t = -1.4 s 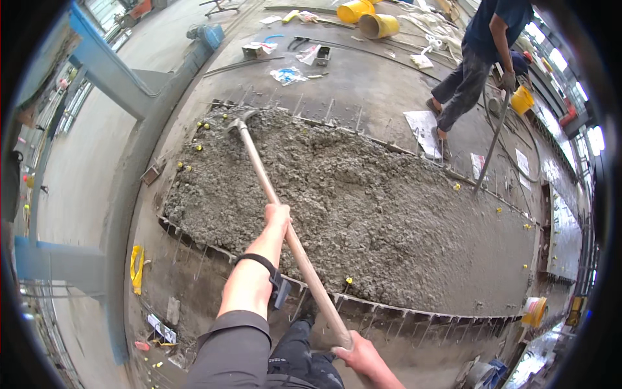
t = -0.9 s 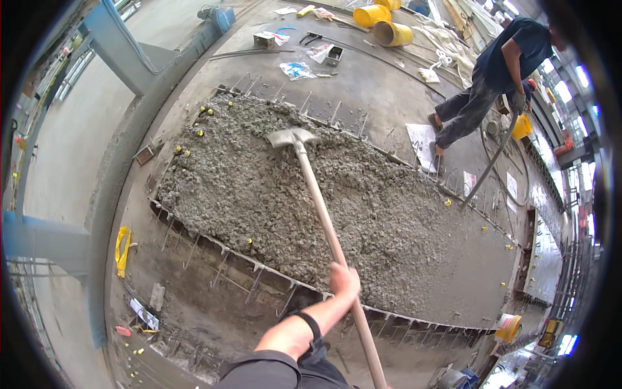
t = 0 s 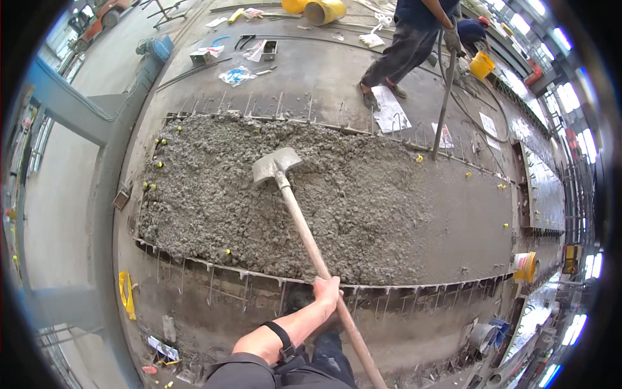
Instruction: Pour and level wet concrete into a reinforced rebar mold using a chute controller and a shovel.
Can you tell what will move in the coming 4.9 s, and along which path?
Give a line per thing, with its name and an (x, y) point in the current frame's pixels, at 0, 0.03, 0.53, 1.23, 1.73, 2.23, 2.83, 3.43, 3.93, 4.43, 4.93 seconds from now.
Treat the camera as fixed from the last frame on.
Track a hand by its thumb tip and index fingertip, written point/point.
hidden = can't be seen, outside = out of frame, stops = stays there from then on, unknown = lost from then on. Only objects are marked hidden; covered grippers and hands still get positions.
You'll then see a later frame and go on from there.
shovel with long wooden handle: (317, 261) (318, 255) (300, 259) (311, 257) (335, 253) (333, 337) (310, 339) (302, 331) (280, 320) (269, 308) (299, 315)
left hand: (329, 261)/(324, 264) (329, 259)/(324, 262) (311, 263)/(309, 265) (328, 271)/(324, 275) (337, 247)/(330, 245) (343, 344)/(334, 343) (312, 327)/(308, 327) (323, 344)/(316, 345) (297, 328)/(296, 331) (277, 301)/(275, 303) (312, 318)/(309, 318)
right hand: outside outside outside outside outside outside outside outside outside outside/(407, 387) outside

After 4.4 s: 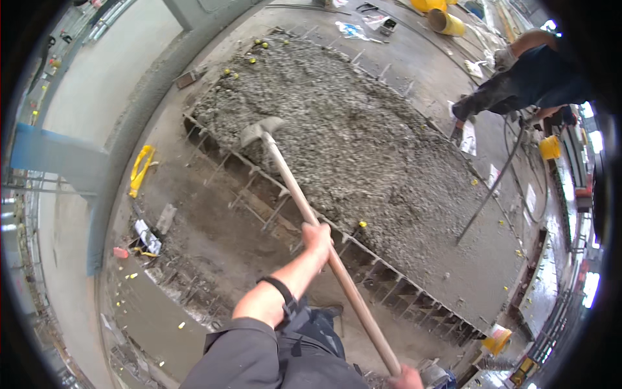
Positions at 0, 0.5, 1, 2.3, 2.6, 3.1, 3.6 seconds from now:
shovel with long wooden handle: (317, 230) (335, 253) (350, 307) (363, 349) (377, 322) (371, 336) (324, 348)
left hand: (326, 227)/(321, 229) (347, 261)/(343, 260) (354, 304)/(346, 300) (370, 359)/(365, 357) (386, 322)/(381, 322) (384, 361)/(379, 359) (341, 351)/(337, 352)
right hand: (387, 381)/(396, 373) outside outside outside outside outside outside

